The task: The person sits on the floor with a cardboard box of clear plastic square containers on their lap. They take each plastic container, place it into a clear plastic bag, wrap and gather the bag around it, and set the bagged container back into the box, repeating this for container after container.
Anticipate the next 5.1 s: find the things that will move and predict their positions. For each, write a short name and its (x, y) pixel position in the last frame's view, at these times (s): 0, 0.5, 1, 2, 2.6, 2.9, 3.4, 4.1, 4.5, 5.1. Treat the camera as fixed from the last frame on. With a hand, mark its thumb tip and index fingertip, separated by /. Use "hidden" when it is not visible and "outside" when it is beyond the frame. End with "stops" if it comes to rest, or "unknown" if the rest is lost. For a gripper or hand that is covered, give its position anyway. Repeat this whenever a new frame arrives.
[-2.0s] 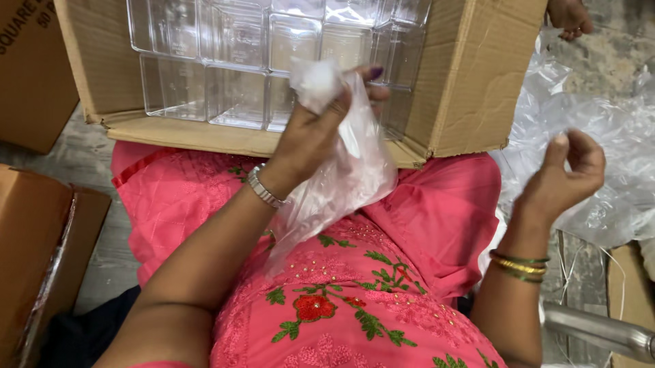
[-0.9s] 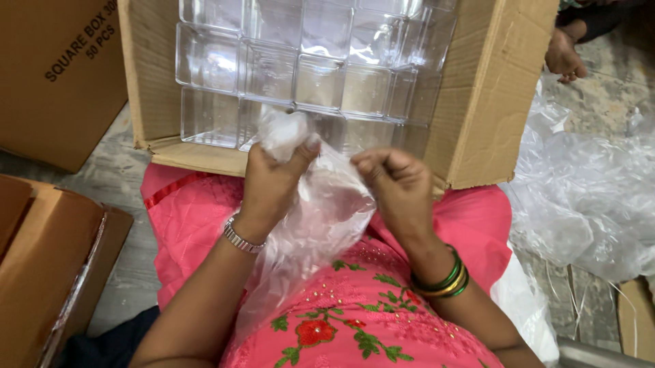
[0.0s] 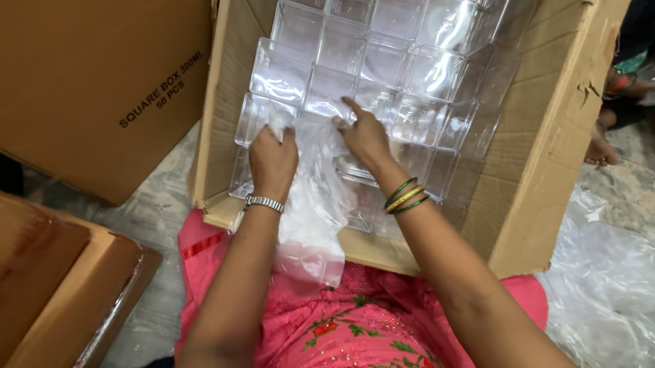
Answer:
open cardboard carton: (394, 107) (394, 107) (394, 107) (394, 107) (380, 137) (354, 143) (351, 152) (376, 162) stops
bundle of plastic bags: (307, 210) (309, 220) (345, 297) outside (226, 169) (235, 158) (284, 176) (453, 306) outside (409, 349)
clear plastic bag: (322, 189) (347, 204) (436, 315) hidden hidden hidden hidden hidden hidden hidden
clear square container: (353, 169) (353, 183) (431, 308) hidden hidden hidden hidden hidden hidden hidden
clear plastic bag: hidden hidden hidden hidden hidden hidden hidden (439, 293) outside (409, 343)
left hand: (295, 125)/(287, 134) (316, 143)/(314, 140) (398, 244)/(395, 240) outside (316, 97)/(262, 73) (297, 94)/(246, 65) (380, 197)/(388, 129) (473, 300)/(481, 265) outside (429, 326)/(434, 311)
right hand: (337, 122)/(344, 109) (388, 152)/(391, 129) (435, 295)/(401, 278) (560, 325)/(548, 334) (553, 265)/(586, 260) (518, 241)/(524, 230) (515, 247)/(516, 237) (486, 290)/(493, 282) outside/(543, 365) (466, 351)/(461, 337)

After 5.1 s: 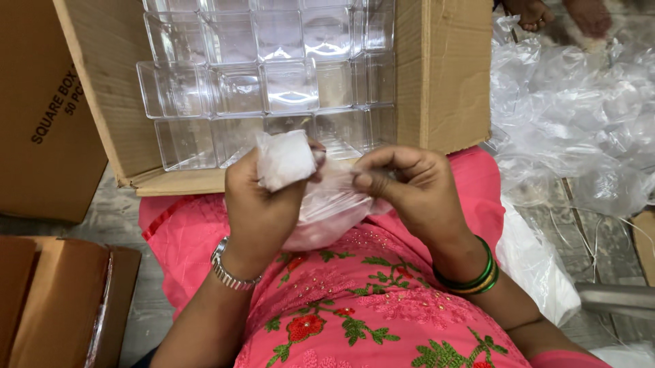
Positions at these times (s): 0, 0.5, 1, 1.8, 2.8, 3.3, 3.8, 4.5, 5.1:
bundle of plastic bags: (302, 189) (277, 178) (276, 123) (291, 153) (360, 169) (322, 176) (290, 200) (268, 186) (282, 168)
clear plastic bag: (333, 204) (328, 152) (284, 77) (342, 108) (558, 141) hidden hidden hidden hidden
clear square container: (290, 87) (290, 87) (282, 62) (341, 102) hidden hidden hidden hidden hidden
clear plastic bag: hidden hidden hidden hidden hidden hidden (329, 196) (324, 168) (299, 157)
left hand: (314, 166)/(312, 150) (267, 112)/(269, 106) (241, 35)/(246, 31) (292, 78)/(290, 83) (333, 99)/(358, 77) (332, 144)/(323, 104) (307, 174)/(296, 160) (251, 124)/(264, 114) (267, 113)/(257, 117)
right hand: (363, 182)/(358, 174) (422, 62)/(414, 78) (314, 39)/(317, 14) (347, 101)/(327, 89) (532, 145)/(554, 144) (352, 130)/(350, 102) (357, 157)/(356, 145) (399, 117)/(398, 108) (317, 115)/(309, 107)

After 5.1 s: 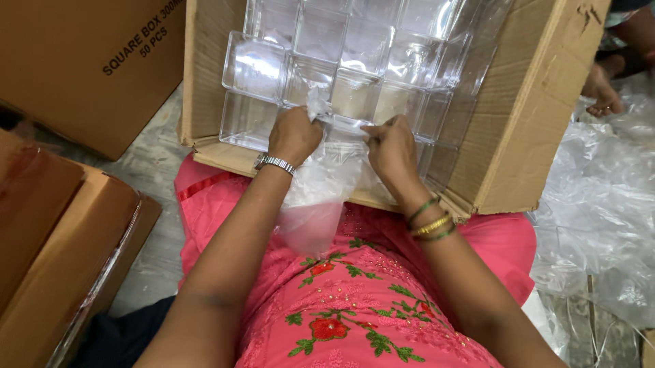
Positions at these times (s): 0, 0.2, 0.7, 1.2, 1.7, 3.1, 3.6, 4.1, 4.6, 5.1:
bundle of plastic bags: (317, 179) (316, 185) (339, 219) (336, 248) (329, 222) (361, 220) (377, 232) (371, 229) (363, 233) (334, 198)
clear plastic bag: (338, 174) (343, 175) (392, 212) (430, 297) (569, 288) hidden hidden hidden hidden hidden
clear square container: (343, 143) (348, 151) (398, 187) (432, 293) (569, 291) hidden hidden hidden hidden hidden
clear plastic bag: hidden hidden hidden hidden hidden hidden hidden (396, 227) (390, 238) (364, 204)
left hand: (322, 122)/(310, 122) (329, 126)/(316, 129) (371, 151)/(369, 151) (406, 198)/(406, 196) (349, 165)/(352, 169) (371, 174)/(363, 158) (400, 201)/(396, 164) (383, 194)/(382, 187) (371, 176)/(371, 178) (347, 144)/(351, 137)
right hand: (370, 140)/(365, 130) (382, 146)/(369, 130) (440, 154)/(433, 134) (446, 249)/(416, 229) (585, 308)/(585, 325) (414, 195)/(413, 174) (418, 190)/(415, 181) (434, 204)/(432, 202) (438, 201)/(428, 202) (435, 166)/(440, 156)

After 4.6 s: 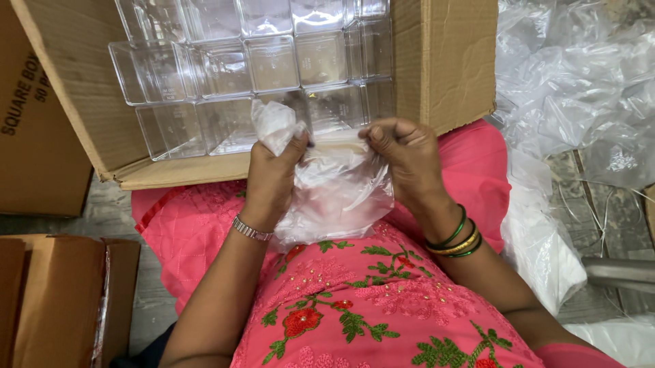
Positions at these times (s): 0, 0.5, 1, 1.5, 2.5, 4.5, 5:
bundle of plastic bags: (317, 189) (277, 166) (287, 171) (296, 183) (286, 188) (301, 101) (298, 102)
clear plastic bag: (343, 184) (309, 161) (314, 156) (335, 158) (547, 139) hidden hidden
clear square container: (336, 112) (336, 112) (311, 117) (333, 136) (547, 144) hidden hidden
left hand: (303, 131)/(306, 133) (266, 108)/(271, 100) (287, 107)/(281, 116) (290, 108)/(293, 105) (292, 97)/(286, 103) (303, 111)/(297, 110) (301, 107)/(294, 113)
right hand: (375, 132)/(368, 137) (364, 98)/(364, 86) (334, 103)/(325, 93) (369, 95)/(370, 63) (562, 148)/(576, 154) unknown

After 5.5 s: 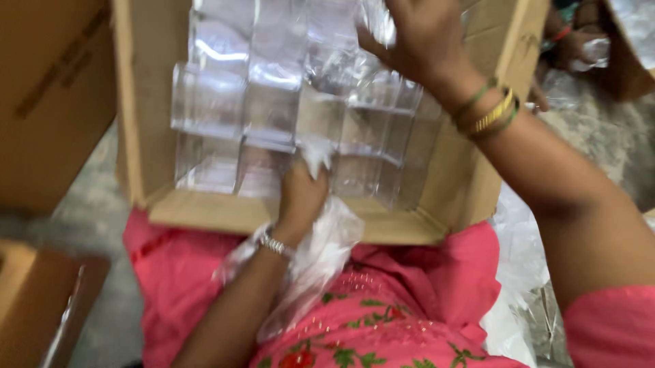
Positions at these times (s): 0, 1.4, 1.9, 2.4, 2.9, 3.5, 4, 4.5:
bundle of plastic bags: (317, 245) (309, 268) (308, 269) (306, 275) (307, 279) (305, 293) (270, 254) (259, 238)
clear square container: hidden (341, 177) (355, 177) (350, 188) (348, 193) (348, 213) (328, 164) (266, 174)
left hand: (326, 165)/(317, 169) (326, 191)/(327, 158) (343, 201)/(335, 162) (336, 214)/(335, 164) (333, 216)/(327, 164) (343, 229)/(347, 182) (257, 194)/(247, 178) (262, 173)/(241, 167)

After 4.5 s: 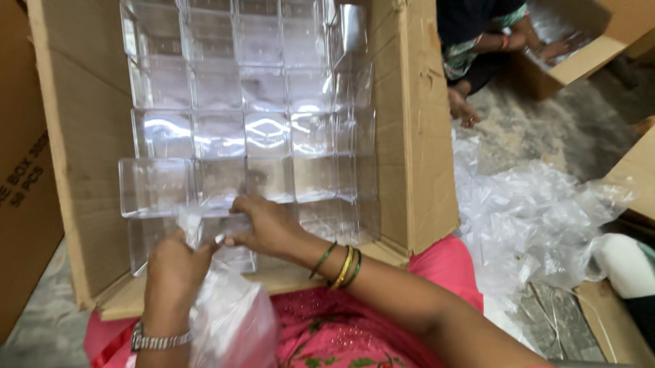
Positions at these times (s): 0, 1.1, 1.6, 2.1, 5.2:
bundle of plastic bags: (230, 307) (218, 289) (215, 302) (208, 315) (231, 344)
clear square container: (348, 31) (299, 37) (345, 56) (439, 119) hidden
left hand: (222, 241)/(201, 239) (191, 232)/(169, 244) (189, 234)/(172, 249) (187, 238)/(167, 257) (243, 250)/(213, 249)
right hand: (230, 243)/(234, 211) (291, 69)/(289, 33) (334, 70)/(326, 55) (487, 136)/(470, 130) unknown

